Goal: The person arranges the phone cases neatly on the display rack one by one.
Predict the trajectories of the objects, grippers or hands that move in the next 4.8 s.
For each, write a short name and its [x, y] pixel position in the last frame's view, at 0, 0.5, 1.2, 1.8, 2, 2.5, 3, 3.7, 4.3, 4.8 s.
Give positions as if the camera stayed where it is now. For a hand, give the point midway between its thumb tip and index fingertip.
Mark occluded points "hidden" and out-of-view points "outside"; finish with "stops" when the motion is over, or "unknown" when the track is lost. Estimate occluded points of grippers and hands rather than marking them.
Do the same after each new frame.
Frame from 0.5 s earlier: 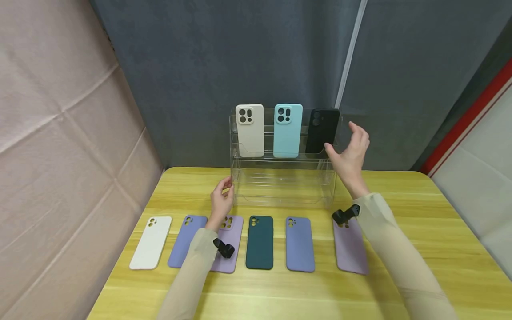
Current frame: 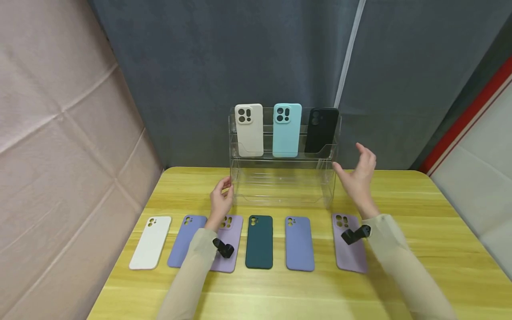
lilac phone case: [349, 243] [349, 243] [349, 243] [349, 243] [349, 243] [349, 243] [349, 242] [351, 243] [347, 227] [326, 205]
right hand: [348, 154] [348, 180] [348, 208] [348, 217] [347, 218] [346, 218] [346, 218] [347, 219] [343, 202] [321, 180]

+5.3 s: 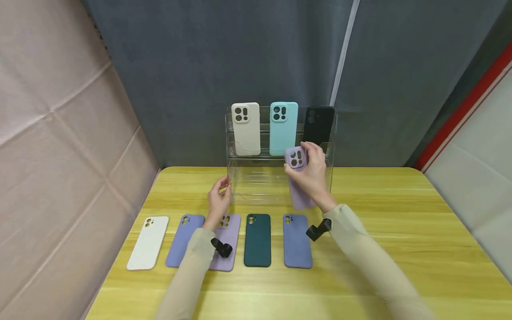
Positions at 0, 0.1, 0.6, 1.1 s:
lilac phone case: [300, 178] [296, 174] [275, 161] [262, 149]
right hand: [295, 154] [290, 151] [271, 137] [260, 127]

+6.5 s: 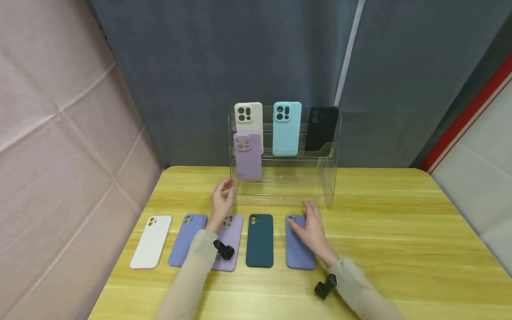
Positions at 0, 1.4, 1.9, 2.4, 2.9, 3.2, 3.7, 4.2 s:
periwinkle blue phone case: [300, 242] [302, 243] [304, 240] [302, 227] [297, 204] [295, 190] [292, 167] [287, 150]
right hand: [297, 212] [291, 224] [293, 221] [294, 206] [290, 183] [288, 170] [287, 145] [286, 128]

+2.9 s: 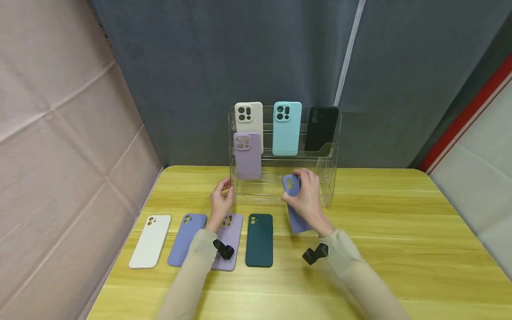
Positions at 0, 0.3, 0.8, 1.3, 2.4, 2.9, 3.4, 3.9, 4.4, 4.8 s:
periwinkle blue phone case: [298, 204] [295, 190] [292, 167] [288, 149] [282, 155] stops
right hand: [290, 183] [288, 170] [287, 145] [286, 128] [279, 138] [277, 140] [277, 140] [292, 142] [317, 150] [330, 157]

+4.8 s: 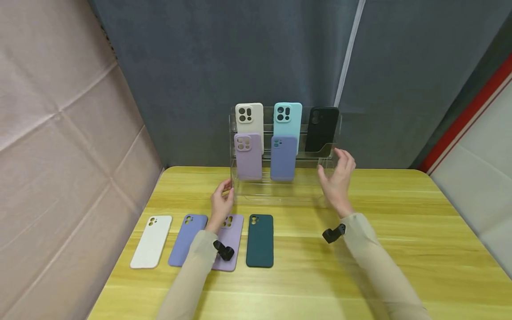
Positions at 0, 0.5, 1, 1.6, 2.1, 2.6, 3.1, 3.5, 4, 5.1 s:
white phone case: [151, 242] [151, 242] [151, 242] [151, 242] [151, 242] [151, 242] [151, 242] [151, 242] [152, 242] [165, 232]
left hand: [232, 185] [232, 185] [232, 185] [231, 186] [220, 190] [200, 199] [174, 210] [165, 217] [159, 221] [168, 210]
right hand: [330, 157] [337, 168] [336, 171] stops

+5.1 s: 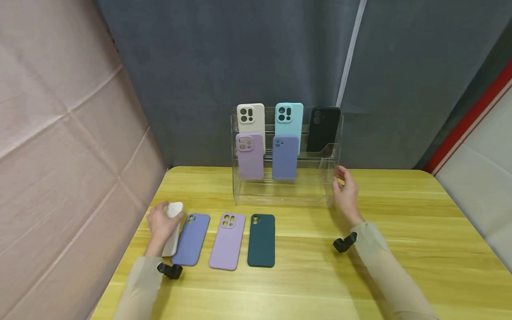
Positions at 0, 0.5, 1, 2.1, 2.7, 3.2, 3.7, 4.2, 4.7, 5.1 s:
white phone case: [168, 230] [185, 212] [204, 201] [260, 178] [296, 161] [313, 148] [316, 152] [320, 157] stops
left hand: [171, 209] [187, 192] [208, 180] [265, 158] [301, 140] [317, 125] [320, 131] [326, 138] stops

